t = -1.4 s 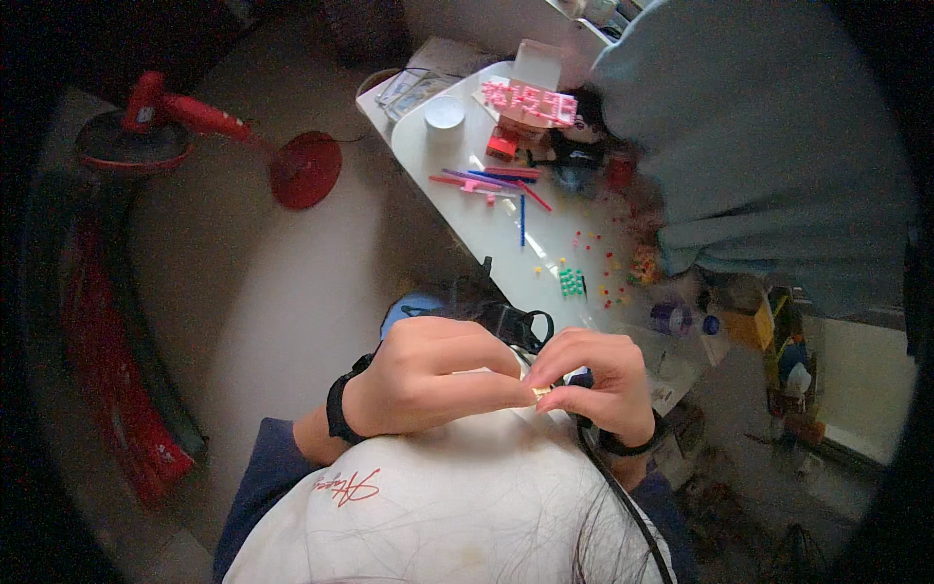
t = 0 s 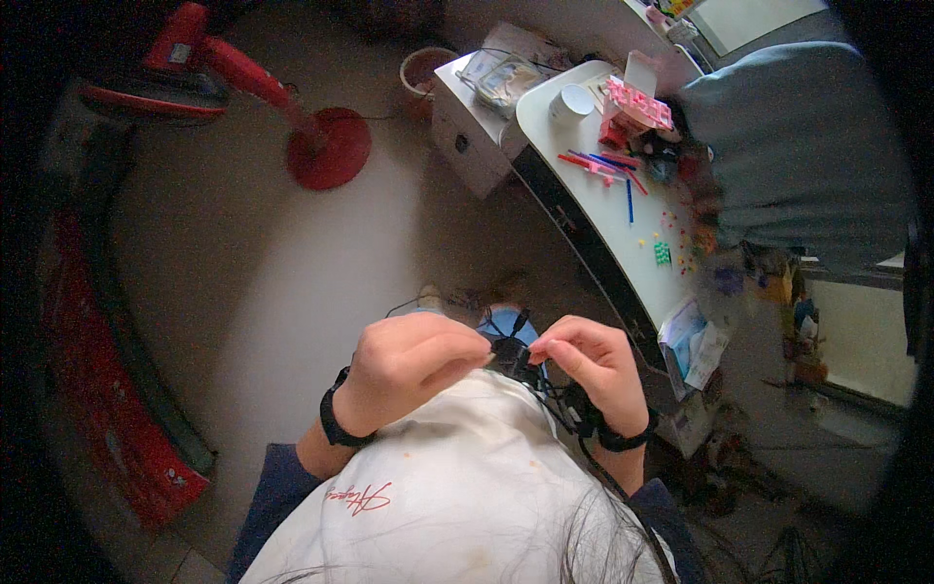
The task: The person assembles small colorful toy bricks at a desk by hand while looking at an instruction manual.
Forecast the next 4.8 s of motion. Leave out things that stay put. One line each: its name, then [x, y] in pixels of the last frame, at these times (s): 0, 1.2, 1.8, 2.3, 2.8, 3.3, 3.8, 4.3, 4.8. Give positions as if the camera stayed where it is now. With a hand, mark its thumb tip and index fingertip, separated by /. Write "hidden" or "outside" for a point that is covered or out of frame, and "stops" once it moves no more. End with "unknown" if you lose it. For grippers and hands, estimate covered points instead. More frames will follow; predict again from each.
left hand: [476, 363]/[475, 354] [370, 196]/[372, 194] [332, 177]/[332, 177] [351, 205]/[351, 204] [352, 206]/[354, 204] [355, 238]/[356, 237] [293, 215]/[293, 215] [382, 157]/[386, 156] [452, 175]/[453, 172]
right hand: [551, 348]/[539, 352] [402, 109]/[398, 113] [374, 159]/[375, 156] [391, 171]/[394, 168] [406, 203]/[405, 203] [368, 203]/[365, 203] [417, 190]/[419, 190] [441, 192]/[439, 197] [514, 303]/[515, 301]

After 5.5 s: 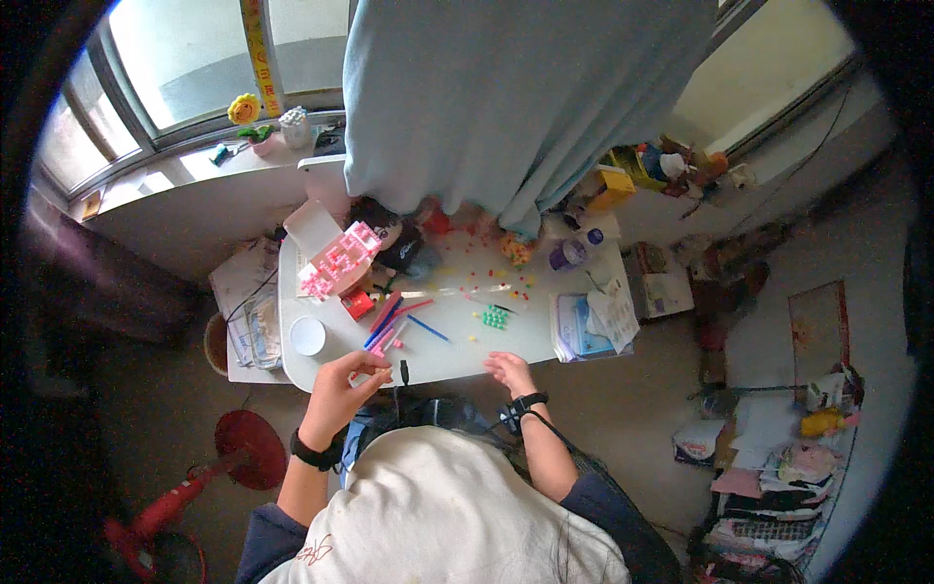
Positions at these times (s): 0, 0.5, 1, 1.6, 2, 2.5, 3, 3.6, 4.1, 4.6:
clear plastic bag of yellow and red bricks: [515, 250] [515, 250] [515, 250] [513, 249] [501, 263] [503, 264] [467, 272] [465, 275] stops
left hand: [385, 377]/[385, 368] [379, 369]/[379, 360] [467, 388]/[463, 377] [481, 388]/[478, 380] [458, 375]/[457, 363] [452, 364]/[453, 352] [447, 357]/[446, 345] [433, 351]/[432, 339] stops
right hand: [497, 358]/[490, 356] [518, 338]/[511, 336] [525, 284]/[528, 278] [505, 254]/[516, 242] [510, 271]/[515, 268] [501, 271]/[511, 260] [469, 280]/[470, 262] [473, 286]/[474, 256] [473, 278]/[470, 271] [475, 284]/[476, 272]

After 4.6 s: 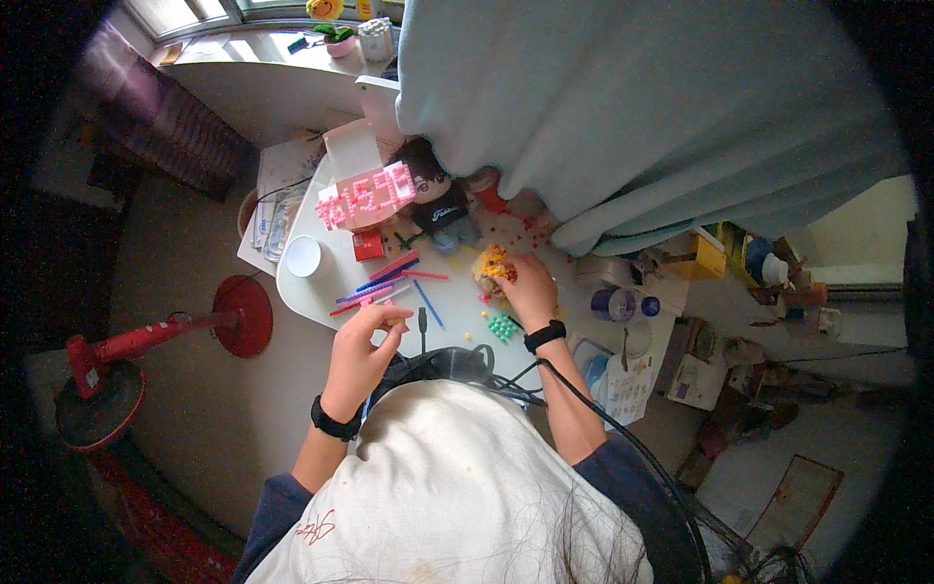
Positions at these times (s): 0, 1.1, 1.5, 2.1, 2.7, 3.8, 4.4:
clear plastic bag of yellow and red bricks: [492, 267] [489, 269] [482, 266] [443, 270] stops
left hand: [402, 328]/[408, 316] [402, 323]/[408, 310] [400, 322]/[407, 309] [388, 325]/[391, 312] [394, 322]/[398, 308] [433, 433]/[430, 422] [366, 450]/[366, 437]
right hand: [503, 278]/[512, 265] [498, 277]/[504, 271] [493, 277]/[497, 273] [458, 269]/[460, 262] [467, 258]/[470, 250] [450, 422]/[444, 415] [390, 448]/[384, 437]

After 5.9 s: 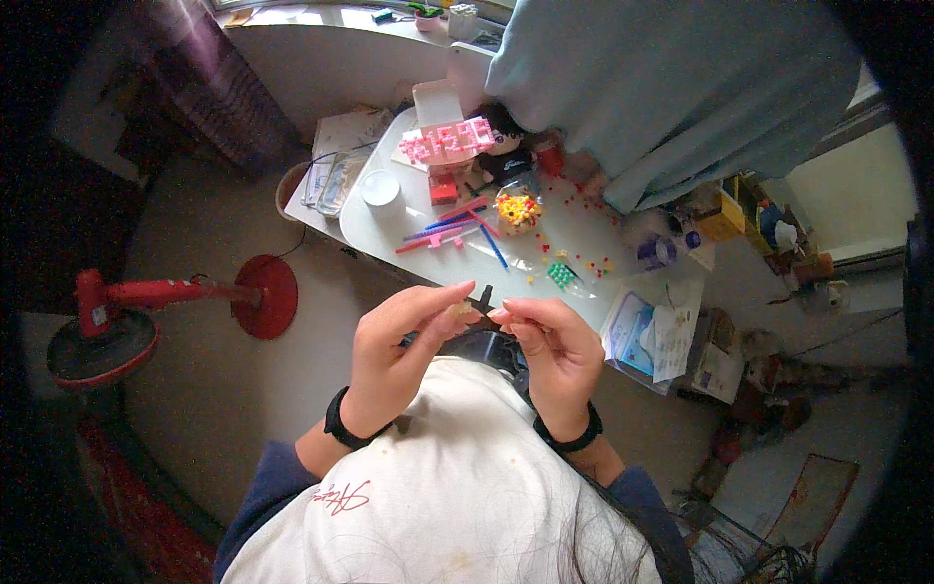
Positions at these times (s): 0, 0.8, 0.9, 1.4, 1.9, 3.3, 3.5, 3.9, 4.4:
small pale yellow brick assembly: [461, 310] [468, 305] [470, 307] [469, 323] [463, 331] hidden [485, 352] [472, 347] [462, 340]
left hand: [459, 326]/[470, 292] [463, 324]/[457, 302] [462, 323]/[457, 302] [470, 340]/[453, 300] [469, 346]/[458, 313] unknown
right hand: [509, 327]/[509, 307] [489, 324]/[487, 300] [490, 319]/[489, 295] [483, 324]/[474, 302] [481, 332]/[482, 311] unknown

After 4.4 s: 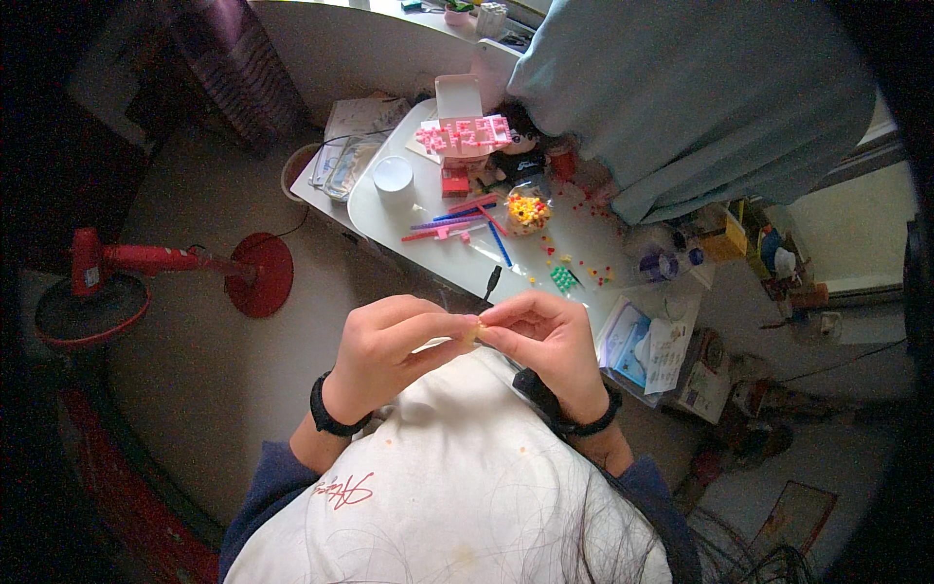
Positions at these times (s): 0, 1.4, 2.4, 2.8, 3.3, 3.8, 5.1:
small pale yellow brick assembly: [474, 331] [476, 316] [467, 312] [463, 328] [453, 317] [458, 314] [461, 347]
left hand: [466, 343]/[470, 323] [464, 328]/[467, 309] [464, 324]/[464, 299] [459, 347]/[464, 316] [448, 329]/[451, 302] [451, 322]/[454, 299] [455, 356]/[466, 328]
right hand: [488, 333]/[485, 317] [486, 316]/[479, 285] [480, 316]/[481, 300] [477, 323]/[474, 301] [465, 317]/[454, 310] [469, 310]/[458, 308] [470, 345]/[465, 337]

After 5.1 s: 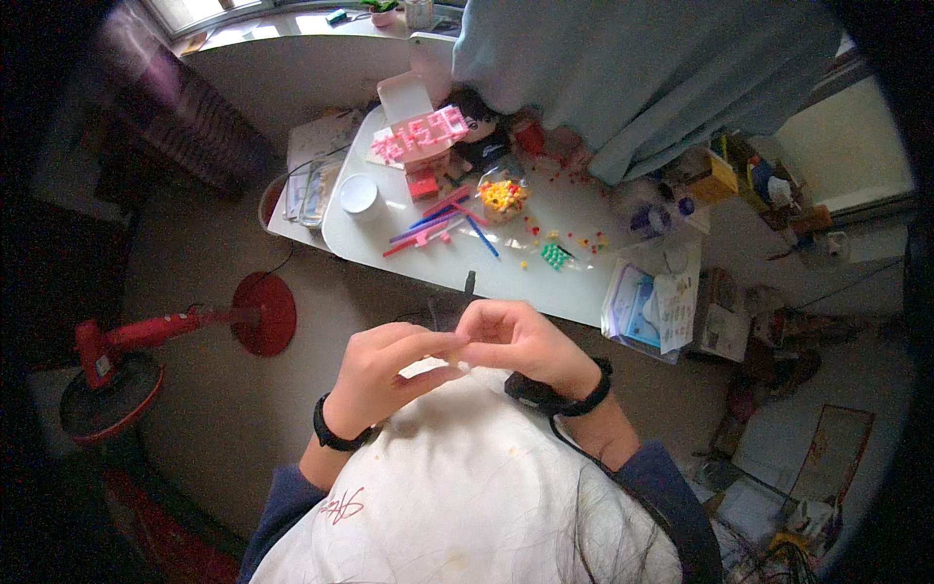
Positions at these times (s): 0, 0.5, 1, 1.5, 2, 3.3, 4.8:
small pale yellow brick assembly: [458, 361] [445, 349] [487, 319] [530, 288] [486, 257] [484, 212] [374, 279]
left hand: [455, 370]/[459, 341] [453, 361]/[449, 335] [490, 335]/[490, 302] [533, 306]/[535, 276] [497, 276]/[492, 247] [489, 225]/[485, 195] [385, 290]/[371, 266]
right hand: [467, 357]/[461, 349] [455, 347]/[450, 344] [495, 314]/[485, 319] [583, 233]/[580, 244] [546, 190]/[548, 174] [571, 246]/[577, 240] [510, 201]/[512, 200]

